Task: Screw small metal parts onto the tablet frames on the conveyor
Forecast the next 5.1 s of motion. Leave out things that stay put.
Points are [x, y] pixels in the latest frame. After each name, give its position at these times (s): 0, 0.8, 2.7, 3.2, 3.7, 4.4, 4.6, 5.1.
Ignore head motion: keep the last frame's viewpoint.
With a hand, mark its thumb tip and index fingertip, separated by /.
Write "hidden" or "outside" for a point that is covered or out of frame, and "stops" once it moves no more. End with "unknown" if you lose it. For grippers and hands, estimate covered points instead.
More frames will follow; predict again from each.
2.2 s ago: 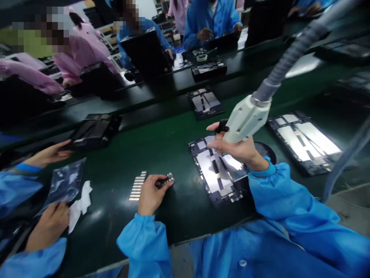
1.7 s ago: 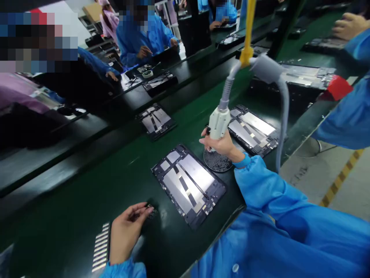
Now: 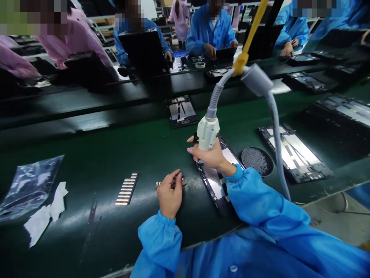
white electric screwdriver: [208, 134] [202, 140] [206, 161] [212, 162] [222, 155] [292, 135] [282, 137] [272, 139]
black tablet frame with silver panels: [183, 110] [183, 110] [183, 110] [161, 116] [136, 122] [208, 171] [207, 173] [217, 175]
left hand: [181, 175]/[180, 170] [169, 176]/[173, 173] unknown
right hand: [188, 149]/[189, 143] [183, 154]/[185, 150] [205, 181]/[210, 173] [209, 178]/[213, 171] [214, 165]/[215, 160] [265, 140]/[265, 138] [258, 142]/[257, 138] [252, 145]/[252, 142]

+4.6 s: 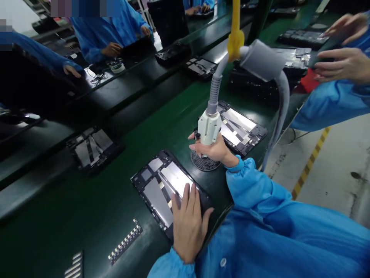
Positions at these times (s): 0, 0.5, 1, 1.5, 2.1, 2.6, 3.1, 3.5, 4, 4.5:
white electric screwdriver: [209, 129] [203, 133] [219, 125] [156, 162] [129, 176] [127, 188] [146, 174] [208, 133] [211, 129] [203, 136]
narrow strip of small metal parts: [125, 242] [125, 242] [125, 242] [125, 242] [125, 242] [125, 242] [131, 219] [128, 225] [124, 234] [124, 234]
left hand: [209, 207]/[201, 190] [185, 208]/[189, 195] [146, 218]/[144, 218] [152, 196]/[153, 196] [153, 197]/[151, 191] [121, 219]/[120, 217] [144, 220]/[136, 216] [137, 217]/[137, 218] [147, 217]/[143, 209] [146, 217]/[140, 214]
right hand: [189, 146]/[190, 140] [187, 150]/[188, 144] [187, 150]/[187, 140] [127, 204]/[127, 188] [113, 210]/[112, 197] [110, 217]/[114, 206] [117, 214]/[120, 193] [187, 153]/[187, 145] [192, 148]/[192, 141] [188, 153]/[189, 148]

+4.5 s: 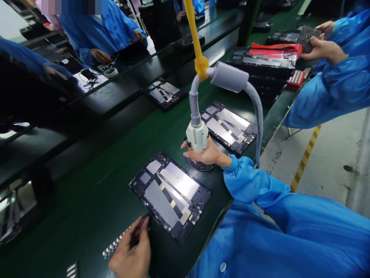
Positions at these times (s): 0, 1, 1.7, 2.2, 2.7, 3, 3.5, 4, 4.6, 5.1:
white electric screwdriver: [197, 137] [128, 168] [130, 176] [163, 147] [167, 170] [163, 178] [155, 182] [185, 131] [204, 121] [190, 125]
black tablet frame with silver panels: [170, 195] [170, 195] [170, 195] [170, 194] [70, 166] [47, 179] stops
black tablet frame with silver panels: [164, 93] [164, 93] [164, 93] [164, 93] [164, 93] [164, 93] [125, 108] [138, 164] [169, 197] [171, 194]
left hand: [143, 223]/[137, 220] [142, 209]/[143, 204] [127, 225]/[134, 215] [196, 214]/[186, 202] [90, 184]/[93, 177] [137, 156]/[139, 144] [128, 133]/[127, 121] [142, 194]/[138, 178] [193, 228]/[191, 223] [172, 233]/[173, 224]
right hand: [183, 155]/[184, 150] [113, 200]/[114, 191] [115, 208]/[119, 198] [137, 177]/[138, 163] [155, 201]/[147, 182] [152, 209]/[158, 190] [152, 202]/[152, 189] [165, 152]/[167, 142] [184, 137]/[188, 131] [177, 141]/[179, 137]

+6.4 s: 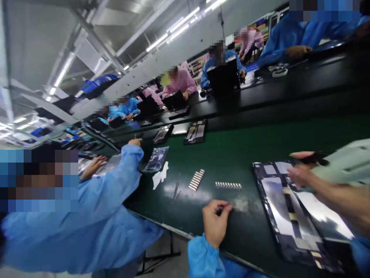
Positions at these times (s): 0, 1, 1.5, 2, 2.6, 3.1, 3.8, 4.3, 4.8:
white electric screwdriver: [346, 164] [289, 156] [275, 156] [270, 162] outside outside outside outside [291, 146]
narrow strip of small metal parts: [228, 185] [228, 185] [228, 185] [222, 184] [229, 185] [227, 182] [234, 178] [237, 183] [226, 183]
left hand: [228, 204]/[228, 204] [263, 184]/[257, 179] [262, 184]/[258, 179] [214, 185]/[211, 180] [223, 187]/[218, 186] [223, 187]/[217, 188] [241, 181]/[231, 171] [247, 182]/[242, 179] [255, 181]/[256, 180]
right hand: [283, 164]/[289, 160] [257, 166]/[257, 158] [249, 167]/[249, 159] [247, 170]/[248, 165] [364, 175]/[368, 160] outside [365, 162]/[369, 158] [361, 165]/[364, 159] [263, 159]/[264, 151]

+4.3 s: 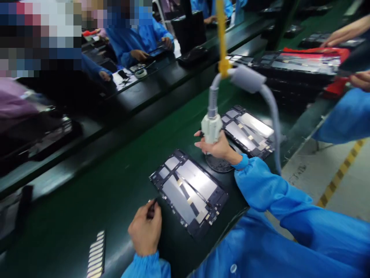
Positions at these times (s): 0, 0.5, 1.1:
white electric screwdriver: [212, 129] [151, 160] [152, 160]
narrow strip of small metal parts: [151, 210] [137, 225] [137, 225]
left hand: [158, 202]/[156, 199] [161, 196]/[164, 191] [156, 196]/[157, 189]
right hand: [197, 143]/[198, 136] [133, 191]/[137, 176] [137, 188]/[139, 178]

